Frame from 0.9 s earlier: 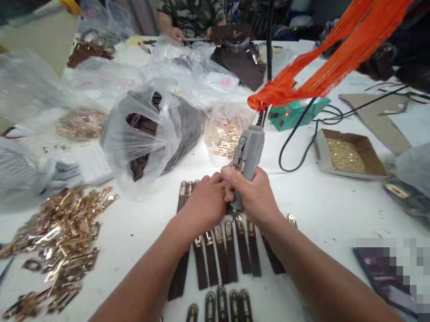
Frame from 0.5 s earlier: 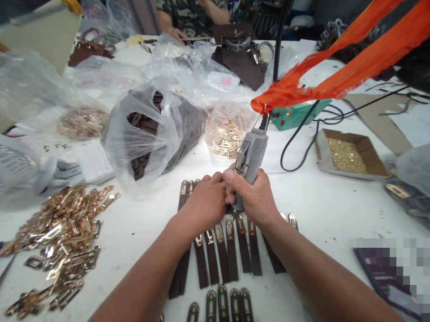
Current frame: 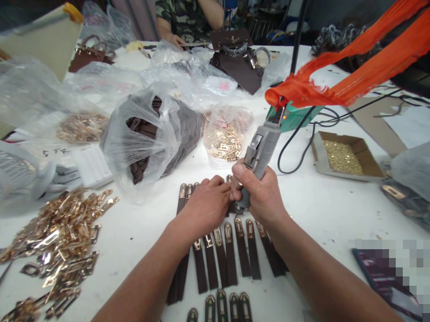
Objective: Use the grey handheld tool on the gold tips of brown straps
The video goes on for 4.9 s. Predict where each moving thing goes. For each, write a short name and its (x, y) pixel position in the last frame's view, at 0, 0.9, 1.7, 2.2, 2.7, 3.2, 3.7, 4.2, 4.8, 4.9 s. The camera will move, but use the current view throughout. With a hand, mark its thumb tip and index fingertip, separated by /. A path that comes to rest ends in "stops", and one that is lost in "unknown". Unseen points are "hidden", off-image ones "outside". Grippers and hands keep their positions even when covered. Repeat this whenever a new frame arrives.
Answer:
grey electric screwdriver: (260, 164) (290, 151) (301, 148) (304, 146) (306, 147) (329, 138) (296, 126) (277, 129) (272, 131) (272, 131)
left hand: (230, 200)/(233, 200) (244, 205)/(242, 207) (247, 204)/(241, 206) (246, 204)/(239, 204) (246, 204)/(238, 202) (241, 204)/(241, 189) (243, 210)/(239, 189) (248, 216)/(239, 187) (254, 220)/(240, 188) (255, 220)/(240, 188)

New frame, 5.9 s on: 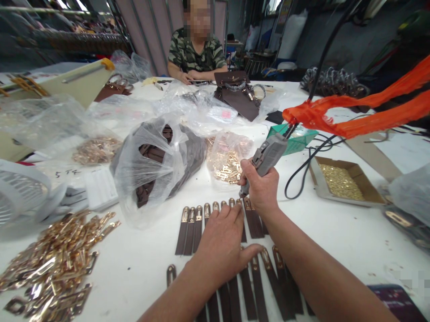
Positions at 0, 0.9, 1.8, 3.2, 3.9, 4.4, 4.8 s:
grey electric screwdriver: (265, 161) (254, 167) (359, 209) (301, 233) (369, 256) (400, 263) (401, 263)
left hand: (263, 247)/(245, 209) (262, 245)/(247, 212) (248, 221)/(247, 208) (245, 205)/(247, 214) (276, 268)/(269, 242) (279, 274)/(270, 262) (280, 273)/(270, 267)
right hand: (241, 160)/(244, 169) (232, 173)/(239, 186) (335, 195)/(325, 203) (277, 228)/(274, 235) (354, 236)/(328, 237) (390, 242)/(347, 239) (391, 243)/(347, 238)

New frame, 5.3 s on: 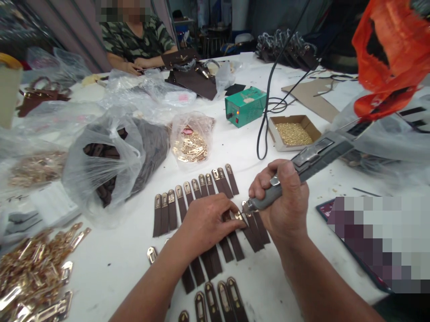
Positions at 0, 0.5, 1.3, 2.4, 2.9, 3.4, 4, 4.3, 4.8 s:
grey electric screwdriver: (300, 171) (308, 157) (227, 120) (216, 129) (206, 134) (209, 132) (258, 187) (248, 193) (269, 164)
left hand: (243, 223)/(235, 216) (228, 207)/(221, 182) (231, 205)/(220, 181) (234, 206)/(219, 180) (234, 205)/(220, 180) (232, 204)/(220, 179) (225, 195)/(221, 182) (225, 195)/(221, 183) (223, 191)/(225, 185)
right hand: (285, 160)/(272, 173) (290, 142)/(277, 157) (203, 118)/(213, 129) (194, 130)/(204, 138) (188, 145)/(199, 155) (188, 135)/(202, 147) (242, 190)/(242, 203) (231, 199)/(231, 208) (251, 159)/(250, 175)

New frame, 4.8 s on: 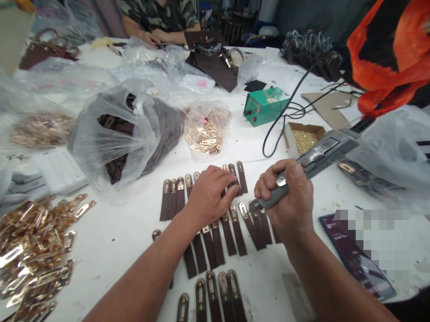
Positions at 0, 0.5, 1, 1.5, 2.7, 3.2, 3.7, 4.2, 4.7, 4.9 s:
grey electric screwdriver: (306, 170) (296, 149) (301, 149) (307, 150) (309, 153) (295, 124) (290, 125) (292, 122) (278, 128) (276, 129)
left hand: (238, 187)/(239, 182) (244, 199)/(243, 196) (244, 200)/(242, 197) (244, 201)/(241, 199) (246, 201)/(238, 198) (237, 202)/(236, 178) (232, 178)/(235, 167) (232, 177)/(239, 168) (229, 184)/(236, 173) (229, 182)/(236, 172)
right hand: (291, 162)/(277, 177) (285, 139)/(270, 156) (288, 140)/(273, 158) (294, 142)/(277, 160) (292, 148)/(276, 159) (279, 111)/(269, 133) (280, 109)/(267, 127) (284, 106)/(271, 127) (269, 114)/(261, 132) (268, 115)/(260, 132)

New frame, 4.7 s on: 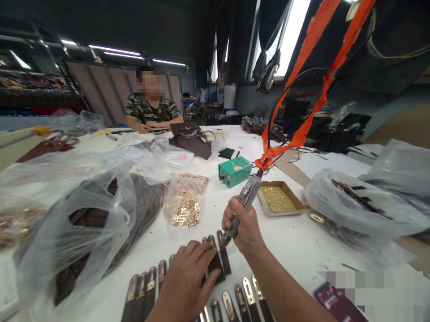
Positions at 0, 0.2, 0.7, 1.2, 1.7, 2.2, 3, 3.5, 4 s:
grey electric screwdriver: (243, 206) (242, 207) (244, 207) (240, 201) (232, 199) (226, 200) (218, 204) (253, 231) (239, 249)
left hand: (214, 268)/(219, 251) (213, 265)/(219, 251) (217, 270)/(220, 253) (225, 280)/(220, 253) (230, 284)/(220, 253) (231, 284)/(220, 252) (232, 280)/(220, 256) (223, 266)/(221, 254) (220, 266)/(223, 262)
right hand: (232, 199)/(233, 207) (231, 200)/(231, 207) (229, 201)/(233, 210) (222, 198)/(228, 204) (213, 199)/(220, 207) (207, 200)/(214, 206) (198, 210)/(208, 222) (239, 227)/(241, 235) (226, 253)/(229, 264)

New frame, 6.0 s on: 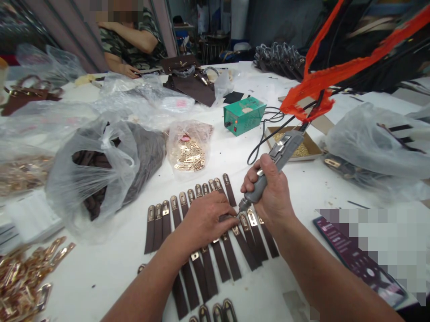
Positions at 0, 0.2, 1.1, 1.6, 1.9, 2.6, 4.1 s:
grey electric screwdriver: (272, 167) (273, 168) (276, 167) (289, 162) (292, 127) (242, 127) (227, 136)
left hand: (238, 219)/(235, 219) (240, 219)/(234, 220) (241, 219)/(233, 221) (239, 219)/(233, 197) (239, 216)/(232, 191) (240, 209)/(232, 186) (242, 210)/(232, 185)
right hand: (260, 156)/(259, 168) (263, 154)/(259, 168) (265, 155)/(258, 171) (284, 143)/(272, 161) (277, 107)/(268, 133) (220, 126)/(226, 139) (209, 145)/(218, 156)

